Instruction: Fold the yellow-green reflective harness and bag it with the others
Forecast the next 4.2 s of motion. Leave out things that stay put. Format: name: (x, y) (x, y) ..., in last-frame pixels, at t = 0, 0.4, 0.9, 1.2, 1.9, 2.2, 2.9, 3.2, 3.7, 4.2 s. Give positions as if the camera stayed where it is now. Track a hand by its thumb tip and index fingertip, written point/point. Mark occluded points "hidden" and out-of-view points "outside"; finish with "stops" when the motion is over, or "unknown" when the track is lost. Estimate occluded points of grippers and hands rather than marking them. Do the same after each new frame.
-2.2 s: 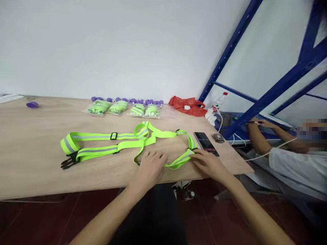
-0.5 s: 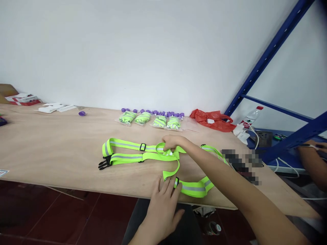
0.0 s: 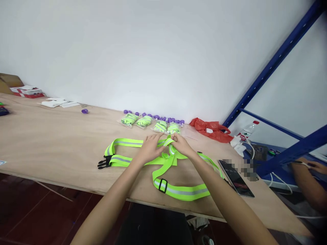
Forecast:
yellow-green reflective harness: (169, 151) (173, 152) (167, 152) (164, 155) (161, 157) (159, 155) (161, 153) (163, 154) (162, 154) (160, 154)
left hand: (165, 147)/(165, 137) (160, 138)/(155, 140) (159, 136)/(156, 135) (164, 141)/(162, 147) (166, 148)/(166, 147) (163, 144)/(161, 143) (162, 138)/(161, 140) (164, 140)/(165, 139) (163, 140)/(163, 141) (159, 142)/(158, 141)
right hand: (170, 142)/(172, 140) (177, 140)/(177, 142) (174, 146)/(172, 144) (170, 150)/(170, 147) (164, 156)/(161, 151) (165, 156)/(163, 152) (166, 153)/(164, 151) (167, 152)/(166, 153) stops

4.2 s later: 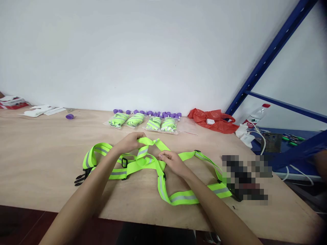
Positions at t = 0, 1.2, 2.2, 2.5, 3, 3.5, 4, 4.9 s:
yellow-green reflective harness: (150, 160) (153, 155) (156, 157) (156, 158) (157, 155) (157, 158) (158, 160) (156, 166)
right hand: (159, 155)/(158, 159) (163, 152)/(162, 157) (161, 159)/(158, 153) (165, 157)/(163, 153) (172, 158)/(170, 154) (166, 152)/(157, 140) (167, 146)/(169, 152) (159, 156)/(156, 156)

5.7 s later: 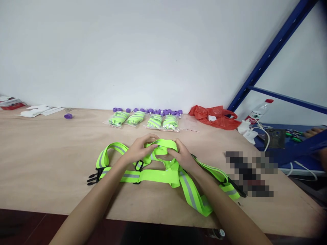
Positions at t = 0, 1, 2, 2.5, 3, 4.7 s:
yellow-green reflective harness: (162, 158) (175, 160) (172, 163) (168, 161) (170, 147) (172, 140)
left hand: (159, 145)/(160, 140) (176, 175)/(174, 167) (162, 152)/(171, 146) (151, 134)/(158, 131) (152, 112)/(154, 115) (174, 153)/(178, 148)
right hand: (167, 149)/(166, 145) (176, 141)/(175, 141) (171, 143)/(172, 157) (168, 153)/(166, 144) (173, 146)/(169, 145) unknown

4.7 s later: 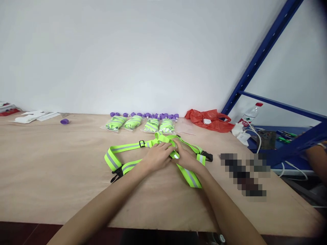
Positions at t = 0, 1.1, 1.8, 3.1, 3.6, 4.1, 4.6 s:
yellow-green reflective harness: (168, 144) (167, 161) (164, 169) (146, 130) (146, 139) (154, 148) (161, 176)
left hand: (170, 157)/(173, 152) (158, 180)/(162, 175) (140, 171)/(148, 170) (42, 36)/(32, 56) (53, 50)/(34, 58) (132, 44)/(123, 60) (179, 75)/(161, 91)

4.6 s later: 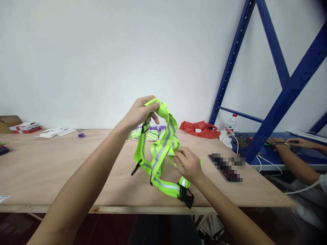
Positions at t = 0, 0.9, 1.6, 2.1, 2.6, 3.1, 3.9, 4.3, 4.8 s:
yellow-green reflective harness: (161, 150) (170, 156) (171, 139) (169, 147) (162, 144) (162, 140) (160, 141) (160, 150) (159, 153)
left hand: (165, 104)/(159, 109) (175, 119)/(170, 123) (146, 104)/(143, 107) (129, 109)/(120, 117) (115, 123)/(108, 119) (102, 107)/(103, 110) (112, 104)/(108, 103) (110, 166)/(111, 165) (124, 174)/(128, 164)

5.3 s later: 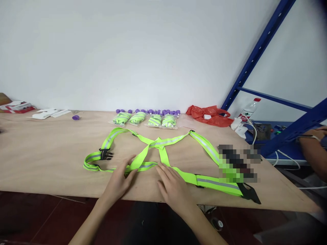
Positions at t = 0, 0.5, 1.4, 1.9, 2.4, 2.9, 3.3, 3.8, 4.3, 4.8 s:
yellow-green reflective harness: (158, 144) (156, 149) (157, 152) (155, 152) (155, 152) (154, 152) (154, 151) (157, 150) stops
left hand: (136, 168)/(136, 157) (130, 188)/(139, 178) (146, 189)/(143, 192) (134, 182)/(144, 180) (124, 178)/(130, 177) (105, 165)/(107, 165) (102, 162)/(95, 165) (100, 170)/(98, 167) (132, 165)/(139, 162) (128, 183)/(134, 173)
right hand: (161, 179)/(153, 167) (163, 185)/(158, 175) (165, 185)/(160, 178) (166, 185)/(161, 178) (167, 185)/(162, 178) (166, 184)/(162, 177) (166, 184)/(162, 177) (170, 182)/(167, 174) stops

